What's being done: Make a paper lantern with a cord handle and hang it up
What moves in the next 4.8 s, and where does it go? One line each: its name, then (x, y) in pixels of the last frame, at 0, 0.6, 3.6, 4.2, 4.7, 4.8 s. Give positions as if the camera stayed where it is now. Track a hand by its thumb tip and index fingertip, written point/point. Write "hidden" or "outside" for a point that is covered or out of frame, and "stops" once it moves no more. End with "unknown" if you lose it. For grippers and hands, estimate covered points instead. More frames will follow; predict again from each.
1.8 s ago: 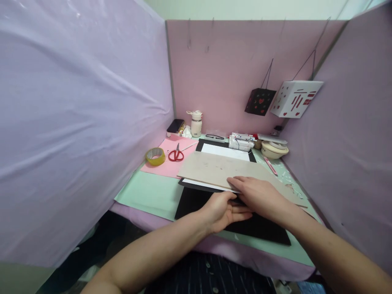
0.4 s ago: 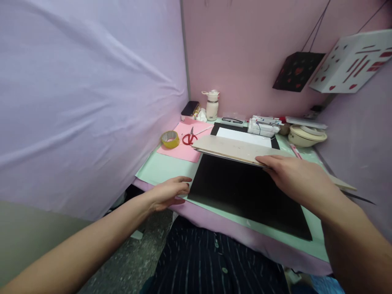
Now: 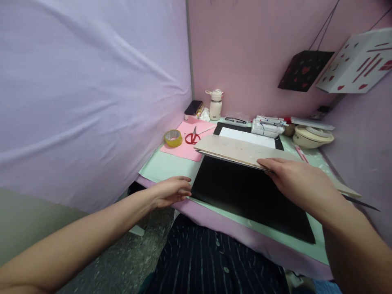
large black paper sheet: (251, 192) (249, 190) (250, 143) (243, 142) (244, 143) (243, 145)
large black paper sheet: hidden (251, 234) (251, 234) (251, 234) (237, 217) (240, 215)
beige cardboard stacked with paper sheets: (252, 154) (254, 153) hidden (299, 156) (295, 156) (296, 159)
left hand: (196, 189)/(194, 182) (254, 195)/(256, 195) (228, 164)/(241, 177) (219, 234)/(220, 247) (223, 228)/(224, 229) (231, 222)/(235, 224)
right hand: (273, 169)/(259, 163) (275, 169)/(260, 162) (247, 172)/(248, 162) (257, 155)/(255, 136) (255, 157)/(251, 143) (254, 159)/(252, 144)

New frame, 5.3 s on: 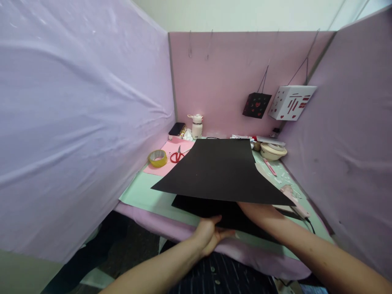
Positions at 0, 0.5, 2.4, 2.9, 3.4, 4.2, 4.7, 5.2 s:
large black paper sheet: (222, 170) hidden (221, 202) (242, 190) (223, 185) (224, 187) (222, 192) (221, 194)
large black paper sheet: (214, 211) (230, 219) hidden (226, 222) stops
beige cardboard stacked with paper sheets: (265, 173) hidden (229, 193) stops
left hand: (223, 217)/(224, 210) (223, 216)/(232, 220) (174, 199)/(180, 195) (184, 190)/(182, 197) (193, 174)/(191, 180) (198, 166)/(189, 162) (197, 168)/(188, 167) (194, 168)/(193, 167)

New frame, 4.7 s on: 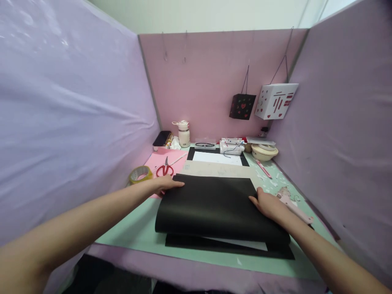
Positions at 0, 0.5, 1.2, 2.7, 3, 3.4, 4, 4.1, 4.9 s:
large black paper sheet: (217, 207) (216, 212) (212, 171) (216, 174) (223, 169) (228, 173) (228, 173) (226, 172) (212, 199)
left hand: (187, 184)/(177, 183) (181, 188)/(181, 185) (180, 164)/(178, 157) (181, 157)/(179, 156) (181, 153)/(181, 154) (183, 156)/(183, 156) (182, 156)/(183, 157) (182, 154)/(182, 155) (161, 170)/(160, 171)
right hand: (251, 196)/(257, 196) (253, 193)/(260, 190) (259, 154)/(258, 148) (264, 151)/(266, 148) (269, 150)/(272, 147) (270, 153)/(274, 149) (270, 153)/(274, 149) (270, 152)/(274, 148) (268, 164)/(270, 163)

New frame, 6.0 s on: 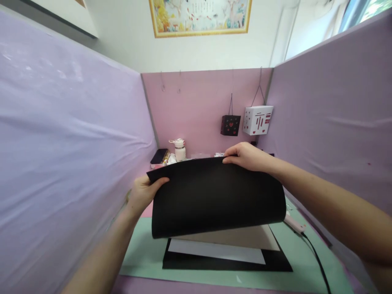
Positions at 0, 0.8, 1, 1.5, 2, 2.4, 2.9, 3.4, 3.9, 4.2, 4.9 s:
large black paper sheet: (217, 196) (219, 197) (220, 201) (222, 203) (224, 204) (224, 207) (221, 200) (216, 195) (202, 206) stops
left hand: (166, 178)/(164, 176) (178, 177)/(177, 176) (179, 178)/(178, 177) (179, 181)/(179, 180) (177, 191)/(179, 184) (176, 181)/(179, 179) (172, 159)/(164, 144) (216, 168)/(214, 170) (199, 170)/(199, 173) (199, 171)/(199, 174) (202, 172)/(201, 176)
right hand: (223, 161)/(228, 166) (222, 165)/(228, 169) (222, 167)/(228, 170) (222, 168)/(231, 172) (227, 171)/(235, 176) (227, 170)/(238, 176) (226, 167)/(231, 173) (223, 169)/(229, 173) (249, 170)/(246, 168) (246, 169)/(245, 172) (250, 169)/(248, 169)

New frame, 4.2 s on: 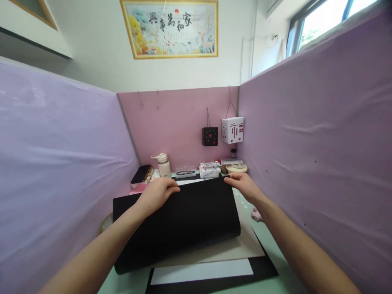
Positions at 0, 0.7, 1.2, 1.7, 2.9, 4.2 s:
large black paper sheet: (184, 222) (186, 223) (187, 217) (188, 218) (197, 218) (197, 185)
left hand: (179, 187)/(179, 190) (181, 189)/(181, 193) (185, 192)/(184, 195) (185, 191)/(185, 196) (185, 190)/(186, 187) (186, 163)/(188, 164)
right hand: (223, 179)/(224, 182) (227, 178)/(226, 179) (234, 180)/(231, 180) (234, 181)/(231, 181) (239, 176)/(237, 175) (235, 159)/(234, 159)

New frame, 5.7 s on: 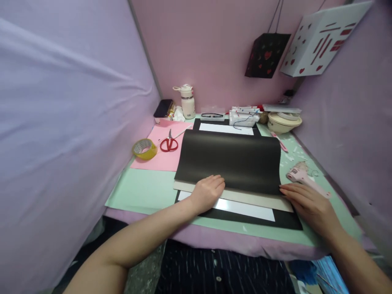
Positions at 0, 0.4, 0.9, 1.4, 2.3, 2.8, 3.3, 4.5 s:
large black paper sheet: (229, 162) (229, 162) (228, 163) (226, 161) (221, 163) stops
left hand: (220, 186)/(225, 185) (220, 188)/(225, 187) (220, 190)/(225, 187) (227, 197)/(227, 186) stops
right hand: (286, 197)/(278, 192) (286, 199)/(278, 194) (285, 198)/(278, 194) (285, 200)/(277, 191) (209, 172)/(202, 157) (208, 169)/(202, 156) (209, 160)/(208, 145) (207, 150)/(216, 137)

